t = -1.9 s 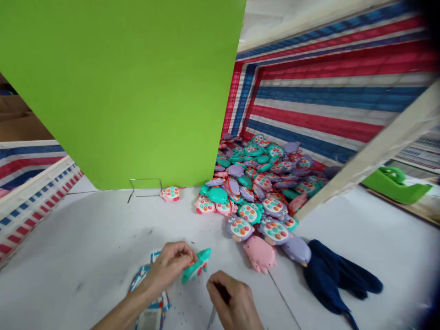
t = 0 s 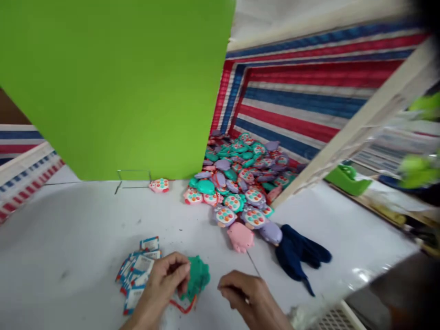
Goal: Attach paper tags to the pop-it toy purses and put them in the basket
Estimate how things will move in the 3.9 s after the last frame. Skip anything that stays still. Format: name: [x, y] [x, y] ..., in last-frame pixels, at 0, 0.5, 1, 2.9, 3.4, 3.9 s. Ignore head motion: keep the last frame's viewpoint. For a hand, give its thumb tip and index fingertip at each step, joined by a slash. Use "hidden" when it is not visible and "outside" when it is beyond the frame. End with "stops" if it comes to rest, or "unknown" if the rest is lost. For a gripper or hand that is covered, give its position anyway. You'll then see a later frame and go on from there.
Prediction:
teal pop-it toy purse: [196, 277] [197, 267] [196, 272] [186, 285] hidden hidden
left hand: [195, 265]/[190, 276] [200, 275]/[201, 286] [196, 273]/[200, 284] [180, 295]/[182, 295] unknown
right hand: [223, 290]/[219, 298] [209, 272]/[205, 282] [205, 271]/[197, 276] unknown

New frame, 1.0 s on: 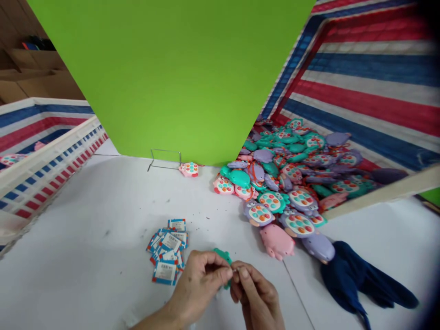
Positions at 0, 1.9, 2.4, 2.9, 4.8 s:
teal pop-it toy purse: [223, 261] [211, 271] hidden hidden hidden
left hand: [231, 270]/[233, 282] [212, 288]/[213, 287] unknown

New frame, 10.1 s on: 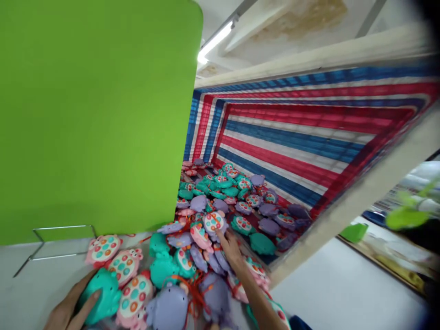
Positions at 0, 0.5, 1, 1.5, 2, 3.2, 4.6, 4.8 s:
teal pop-it toy purse: hidden [99, 295] [96, 296] [94, 302] outside stops
right hand: [217, 228]/[216, 226] [158, 263]/[161, 239] [223, 259]/[226, 244] [234, 305]/[237, 282] unknown

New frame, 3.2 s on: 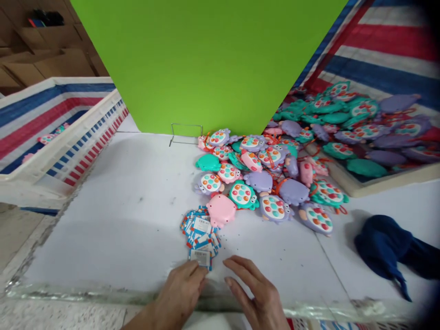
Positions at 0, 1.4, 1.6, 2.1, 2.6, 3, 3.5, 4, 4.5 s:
pink pop-it toy purse: [221, 210] [221, 210] [221, 210] [205, 178] [209, 179] stops
pile of paper tags: [200, 236] [200, 236] [203, 236] [209, 223] [203, 219] stops
left hand: [202, 280]/[210, 282] [210, 282]/[213, 272] [203, 270]/[211, 234] [213, 240]/[211, 213] [224, 239]/[225, 255] [226, 255]/[231, 270] [221, 256]/[223, 256] [199, 241]/[208, 228] [199, 230]/[200, 235]
right hand: [230, 278]/[221, 264] [288, 254]/[283, 255] [242, 230]/[236, 236] [214, 192]/[214, 201] [234, 234]/[226, 232] [230, 230]/[226, 237] [251, 234]/[246, 236] unknown

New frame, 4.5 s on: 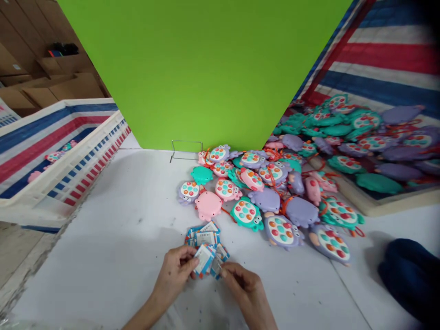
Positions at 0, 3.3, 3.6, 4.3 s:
teal pop-it toy purse: [202, 175] [202, 175] [199, 173] [273, 258]
left hand: [201, 259]/[202, 265] [192, 176]/[191, 178] [192, 168]/[191, 171] [269, 244]/[270, 251]

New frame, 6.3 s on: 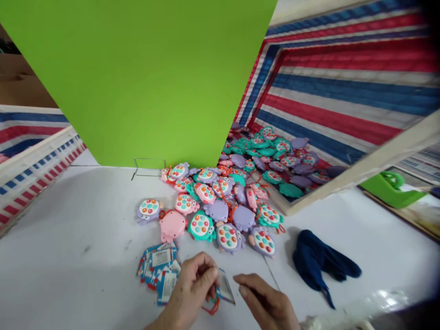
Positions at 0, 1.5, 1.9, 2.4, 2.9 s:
teal pop-it toy purse: [212, 291] [220, 294] [206, 272] [210, 298] [211, 298]
blue and white paper tag: [225, 286] [219, 302] [219, 277] [219, 305] hidden
left hand: [220, 267]/[217, 281] [222, 280]/[224, 289] [222, 282]/[225, 292] [218, 285]/[224, 294] [215, 289]/[226, 301]

